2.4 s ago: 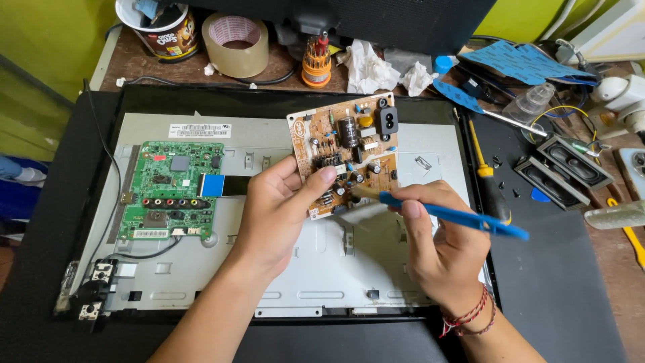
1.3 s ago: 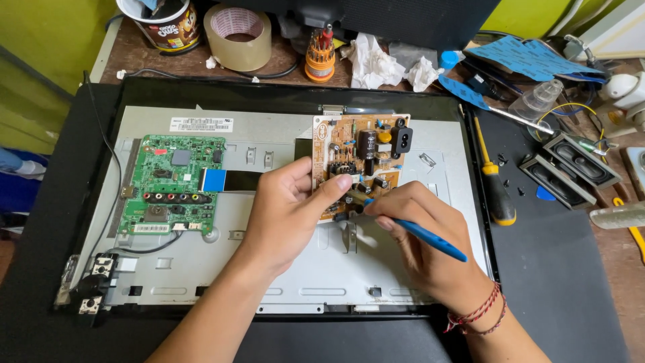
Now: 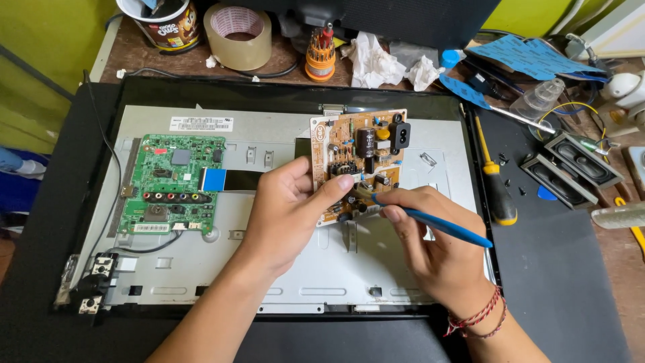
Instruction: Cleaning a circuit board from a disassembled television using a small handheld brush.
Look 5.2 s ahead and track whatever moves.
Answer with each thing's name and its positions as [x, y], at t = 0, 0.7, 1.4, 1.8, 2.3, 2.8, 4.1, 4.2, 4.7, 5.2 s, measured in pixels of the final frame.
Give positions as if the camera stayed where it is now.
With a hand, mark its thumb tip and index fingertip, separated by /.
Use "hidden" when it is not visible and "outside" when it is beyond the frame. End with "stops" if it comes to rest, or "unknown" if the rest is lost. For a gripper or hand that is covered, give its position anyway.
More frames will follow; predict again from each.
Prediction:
brown power supply circuit board: [359, 164] [355, 160] [362, 163] [355, 159] [354, 157] [357, 159] [348, 161] [348, 165] [348, 172] [354, 165]
small blue-handled brush: [420, 217] [418, 222] [420, 218] [395, 233] [406, 230] [380, 234] [440, 213] [453, 221] [431, 245] [436, 212]
left hand: [348, 180]/[348, 171] [344, 175]/[346, 159] [351, 182]/[351, 171] [344, 174]/[346, 157] [346, 178]/[346, 160] [350, 183]/[349, 162] [333, 169]/[336, 151] [327, 163]/[331, 151] [323, 159]/[331, 156] [340, 171]/[342, 153]
right hand: [393, 209]/[382, 201] [388, 216]/[376, 205] [387, 217]/[367, 208] [368, 233]/[346, 224] [375, 228]/[354, 217] [355, 237]/[340, 231] [414, 209]/[393, 212] [427, 214]/[403, 214] [407, 241]/[387, 230] [416, 212]/[399, 233]

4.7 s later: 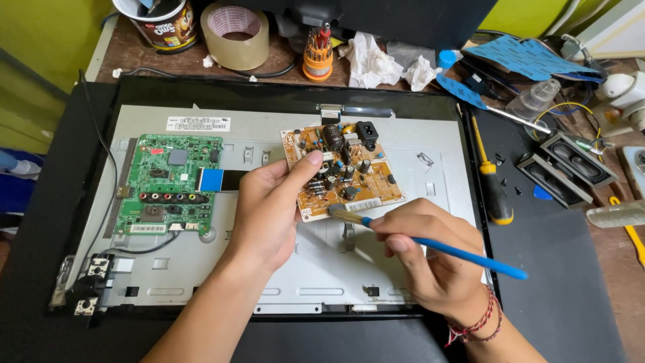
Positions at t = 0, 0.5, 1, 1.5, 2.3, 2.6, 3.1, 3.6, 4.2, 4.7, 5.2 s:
brown power supply circuit board: [343, 169] [348, 163] [376, 192] [362, 161] [342, 160] [343, 162] [350, 167] [352, 184] [349, 184] [348, 194] [350, 197]
small blue-handled brush: [423, 241] [429, 209] [477, 169] [450, 179] [473, 163] [484, 179] [466, 180] [450, 188] [451, 193] [452, 201] [462, 197]
left hand: [318, 156]/[326, 154] [334, 169]/[337, 151] [350, 186]/[304, 206] [317, 158]/[335, 144] [312, 149]/[323, 137] [326, 147]/[334, 167] [329, 158]/[334, 173] [326, 172]/[326, 188] [317, 169]/[291, 193] [322, 170]/[332, 176] [324, 173]/[322, 159]
right hand: [400, 237]/[381, 227] [410, 209]/[393, 230] [456, 162]/[451, 184] [415, 175]/[443, 180] [463, 169]/[436, 185] [475, 174]/[447, 167] [453, 169]/[427, 171] [425, 188]/[406, 189] [431, 188]/[411, 195] [423, 194]/[404, 187] [435, 189]/[412, 189]

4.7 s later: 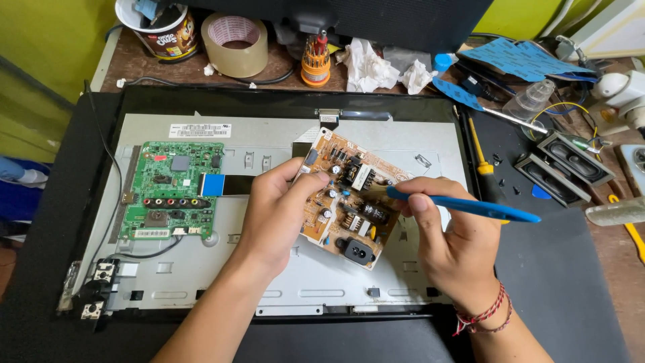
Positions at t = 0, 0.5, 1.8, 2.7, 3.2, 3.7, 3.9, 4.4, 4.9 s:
brown power supply circuit board: [350, 198] [352, 201] [350, 197] [349, 205] [349, 203] [346, 209] [348, 206] [346, 187] [360, 188]
small blue-handled brush: [450, 203] [460, 199] [467, 183] [438, 191] [451, 179] [442, 180] [415, 193] [507, 179] [443, 191]
left hand: [324, 174]/[333, 180] [326, 177]/[324, 164] [325, 177]/[337, 172] [329, 182]/[340, 184] [324, 181]/[334, 182] [331, 187]/[340, 191] [331, 185]/[338, 191] [312, 172]/[325, 160] [325, 188]/[333, 181]
right hand: [423, 196]/[404, 189] [434, 191]/[412, 192] [442, 184]/[422, 198] [408, 194]/[390, 208] [428, 170]/[405, 191] [422, 176]/[399, 194] [404, 185]/[397, 213] [501, 165]/[461, 174] [415, 184]/[405, 170]

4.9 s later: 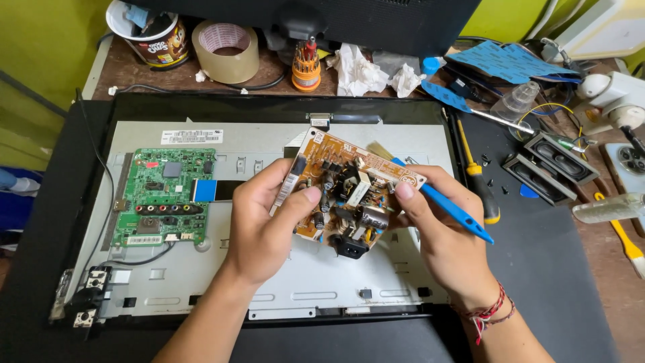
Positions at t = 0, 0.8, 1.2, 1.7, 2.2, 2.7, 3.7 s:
brown power supply circuit board: [348, 190] [356, 166] [351, 167] [349, 162] [381, 146] [364, 147] [347, 145]
small blue-handled brush: [429, 191] [435, 201] [426, 206] [424, 208] [462, 188] [450, 189] [466, 164]
left hand: [313, 190]/[320, 183] [312, 183]/[335, 150] [334, 189]/[334, 161] [325, 192]/[335, 152] [312, 167]/[301, 139] [311, 171]/[310, 155] [293, 166]/[287, 160]
right hand: [402, 184]/[392, 171] [405, 192]/[402, 189] [396, 197]/[392, 192] [393, 201]/[389, 192] [440, 174]/[440, 161] [417, 177]/[415, 170] [448, 168]/[423, 178]

